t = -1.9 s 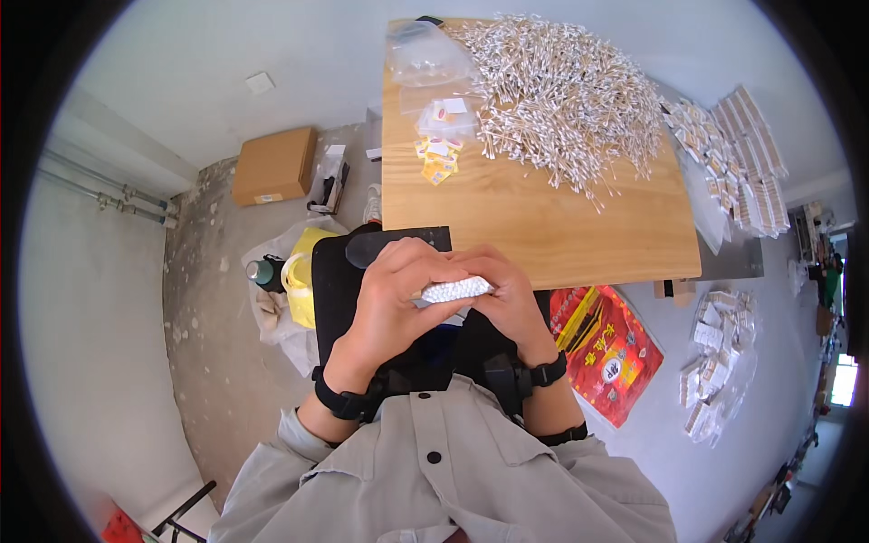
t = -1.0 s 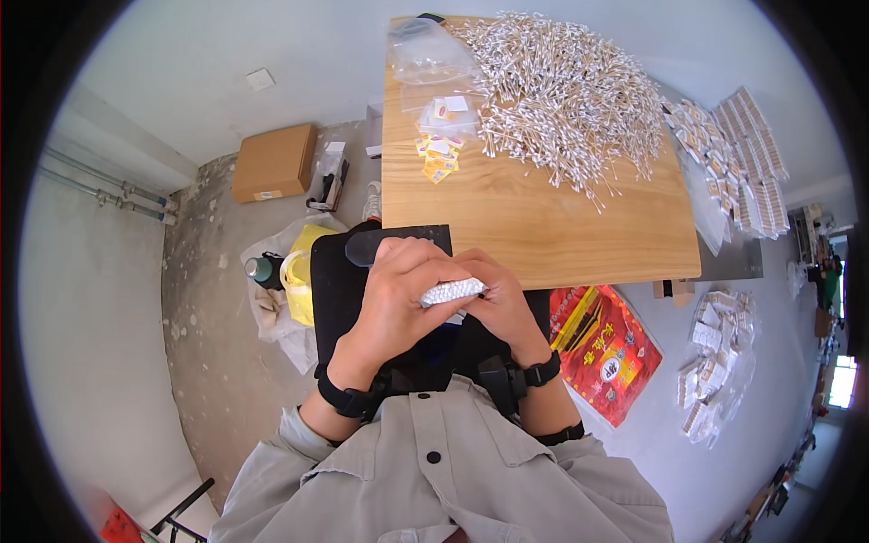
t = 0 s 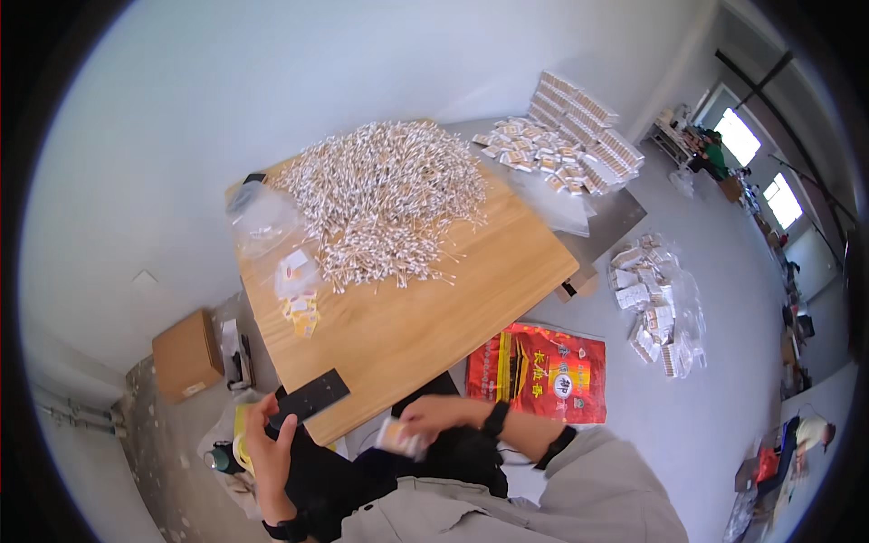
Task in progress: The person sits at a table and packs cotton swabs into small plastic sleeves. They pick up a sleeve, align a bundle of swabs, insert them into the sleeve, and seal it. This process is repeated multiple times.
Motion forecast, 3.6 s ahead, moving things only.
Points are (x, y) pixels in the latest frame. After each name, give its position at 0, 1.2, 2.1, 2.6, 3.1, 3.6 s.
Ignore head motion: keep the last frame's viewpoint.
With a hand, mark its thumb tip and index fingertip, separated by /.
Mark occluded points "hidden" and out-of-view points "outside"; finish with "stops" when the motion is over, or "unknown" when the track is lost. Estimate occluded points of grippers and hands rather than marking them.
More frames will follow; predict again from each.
small clear plastic sleeve: hidden hidden (316, 263) (315, 251) (311, 414) (303, 409)
yellow and white label card: hidden hidden (315, 260) (311, 247) (295, 409) (296, 410)
left hand: (298, 423)/(270, 395) outside (345, 538)/(347, 539) (278, 510)/(275, 506) (303, 415)/(305, 409) (297, 418)/(272, 414)
right hand: (401, 435)/(403, 433) (442, 374)/(440, 375) (317, 279)/(328, 262) (325, 253)/(329, 247) (314, 402)/(313, 400) (326, 411)/(329, 409)

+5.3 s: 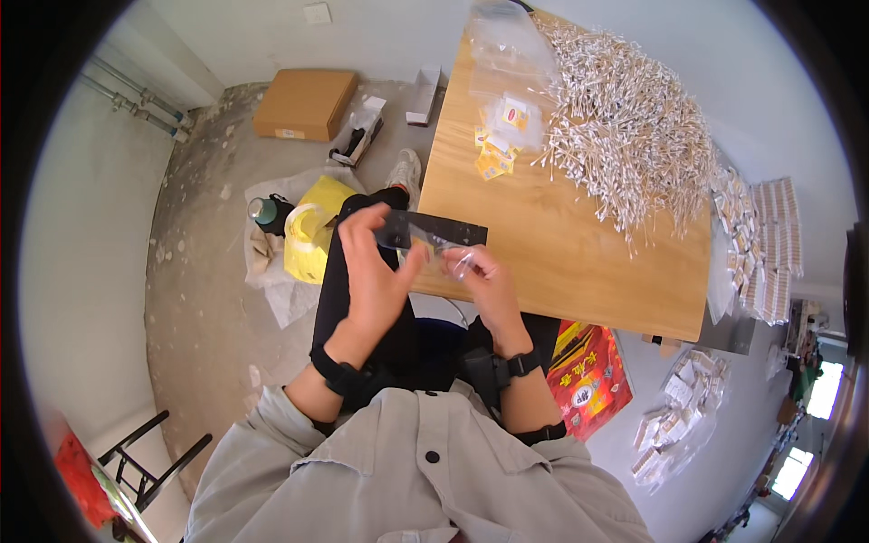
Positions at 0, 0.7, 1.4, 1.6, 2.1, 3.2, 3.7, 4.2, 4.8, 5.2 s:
small clear plastic sleeve: (439, 251) (444, 259) (418, 273) (412, 273) (357, 250) (409, 231) (397, 231) (403, 231) stops
yellow and white label card: (428, 248) (445, 259) (417, 271) (411, 270) (459, 243) (496, 177) (495, 163) stops
left hand: (413, 247)/(383, 208) (424, 258)/(418, 256) (421, 297)/(427, 242) (417, 293)/(420, 245) (366, 268)/(360, 227) (424, 263)/(437, 216) (439, 288)/(443, 236) (455, 282)/(466, 240) (550, 276)/(563, 225) (546, 260)/(552, 213)
right hand: (452, 268)/(444, 256) (454, 262)/(450, 262) (421, 269)/(422, 275) (415, 271)/(418, 273) (471, 249)/(465, 252) (502, 187)/(501, 186) (546, 162)/(582, 146) (606, 186)/(611, 178) (569, 212)/(572, 205) (603, 189)/(604, 182)

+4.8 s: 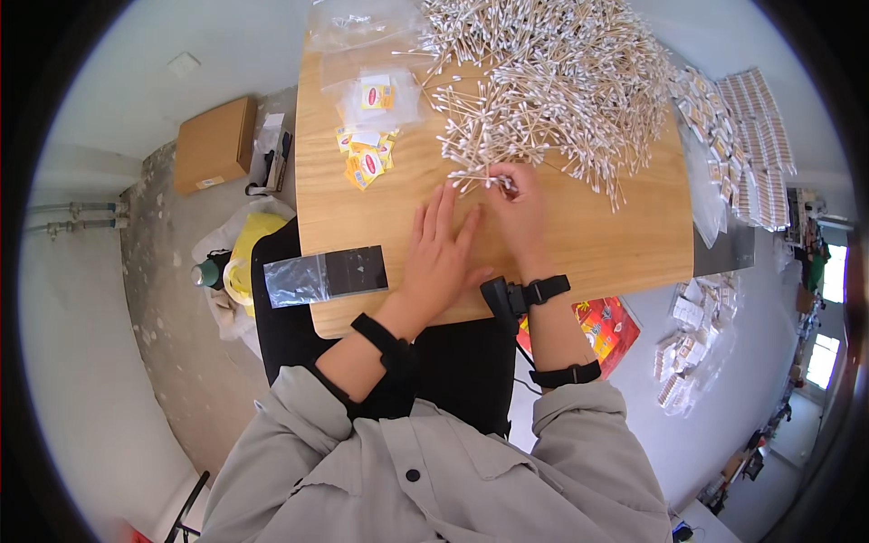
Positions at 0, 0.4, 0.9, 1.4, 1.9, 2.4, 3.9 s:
small bunch of cotton swabs: hidden hidden hidden (455, 190) (434, 221) (437, 225) (443, 239)
left hand: (484, 266)/(480, 205) (476, 247)/(465, 192) (430, 300)/(436, 248) (462, 286)/(451, 230) (459, 290)/(448, 231) (465, 308)/(447, 244) (462, 302)/(426, 219)
right hand: (489, 181)/(490, 172) (527, 138)/(527, 128) (517, 149)/(518, 118) (472, 202)/(476, 192) (466, 196)/(475, 191) (457, 208)/(463, 199) (482, 224)/(484, 216)

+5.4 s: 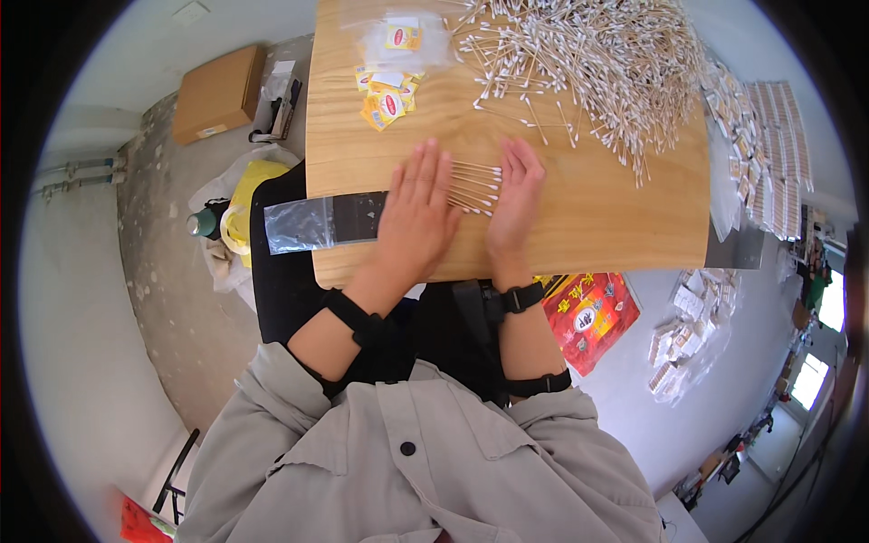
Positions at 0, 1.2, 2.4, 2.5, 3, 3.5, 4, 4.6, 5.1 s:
small bunch of cotton swabs: (462, 187) (446, 198) (442, 203) (442, 204) (443, 203) (443, 201) (441, 199) (429, 199) (432, 199)
left hand: (456, 209)/(442, 152) (463, 252)/(436, 178) (464, 262)/(432, 185) (463, 263)/(432, 186) (464, 262)/(433, 184) (463, 262)/(432, 185) (461, 247)/(426, 166) (451, 247)/(407, 169) (455, 246)/(419, 172)
right hand: (535, 167)/(516, 141) (498, 168)/(480, 147) (487, 156)/(487, 145) (537, 137)/(544, 127) (471, 164)/(475, 154) (490, 151)/(490, 147) (503, 164)/(477, 143) (493, 171)/(473, 144) (487, 170)/(464, 145)

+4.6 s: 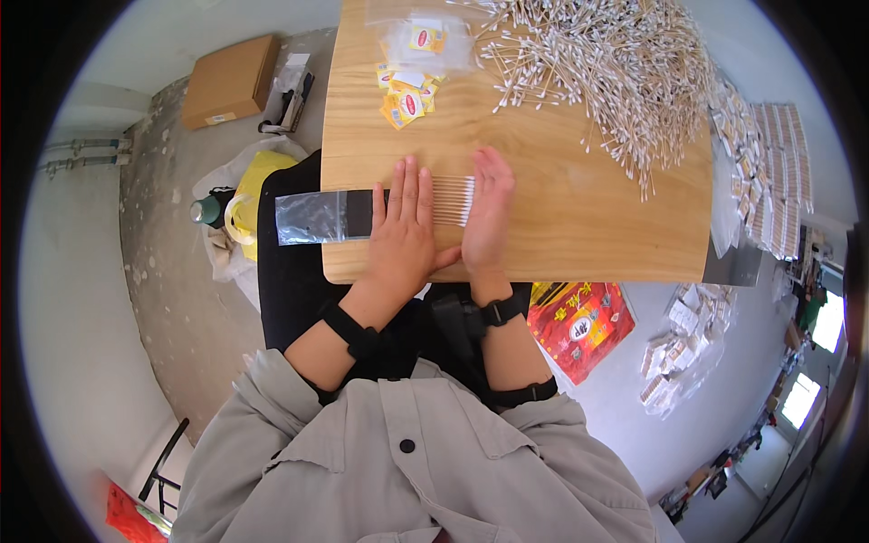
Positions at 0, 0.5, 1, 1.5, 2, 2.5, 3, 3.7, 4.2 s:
small clear plastic sleeve: (311, 217) (311, 217) (311, 217) (311, 217) (311, 217) (309, 208) (311, 209) (310, 199) (313, 197)
small bunch of cotton swabs: (441, 200) (444, 200) (405, 214) (389, 211) (391, 208) (376, 210) (377, 208) (372, 208) (365, 210)
left hand: (459, 249)/(422, 169) (463, 248)/(434, 172) (432, 260)/(389, 188) (417, 251)/(378, 184) (394, 236)/(386, 192) (342, 226)/(326, 218) (361, 209)/(336, 204) (353, 218)/(330, 210) (340, 211)/(326, 211)
right hand: (507, 177)/(488, 149) (502, 176)/(480, 149) (457, 188)/(470, 162) (411, 175)/(416, 142) (408, 176)/(410, 147) (409, 170)/(409, 145) (407, 171)/(409, 145) (402, 172)/(407, 148) (398, 171)/(401, 143)

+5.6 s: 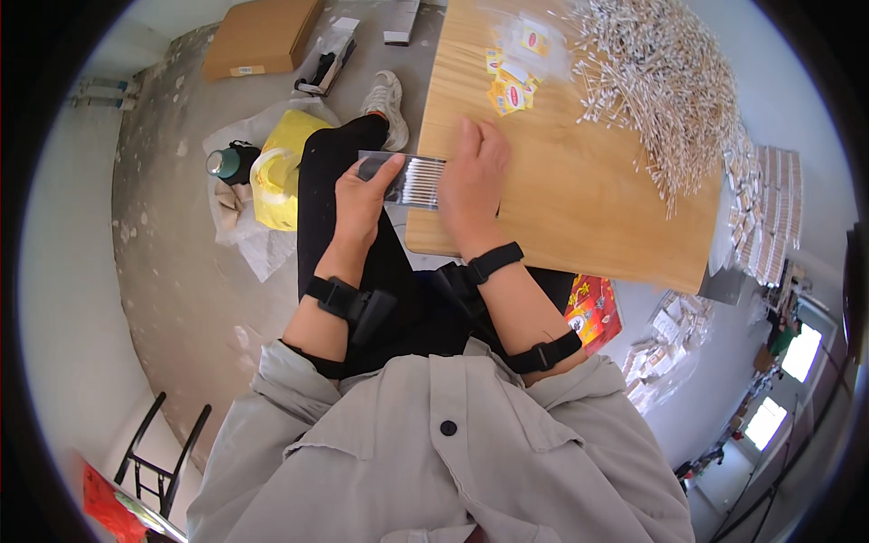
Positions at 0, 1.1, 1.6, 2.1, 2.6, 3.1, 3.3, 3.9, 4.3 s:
small clear plastic sleeve: (396, 178) (417, 183) (418, 181) (420, 182) (420, 182) (420, 182) (421, 179) (416, 182) (411, 184)
yellow and white label card: (511, 95) (511, 95) (512, 96) (475, 175) (453, 190) (434, 182) (432, 180) (411, 181) (412, 181)
left hand: (400, 158)/(398, 161) (383, 157)/(392, 159) (385, 157)/(395, 158) (406, 166)/(407, 163) (406, 169)/(406, 164) (402, 164)/(404, 164) (378, 149)/(389, 161) (388, 152)/(391, 175) (368, 157)/(378, 165)
right hand: (459, 149)/(466, 120) (505, 120)/(530, 114) (517, 96)/(530, 98) (491, 181)/(493, 178) (464, 200)/(473, 197) (455, 186)/(468, 182) (490, 166)/(492, 153) (460, 162)/(458, 138) (488, 151)/(508, 135)

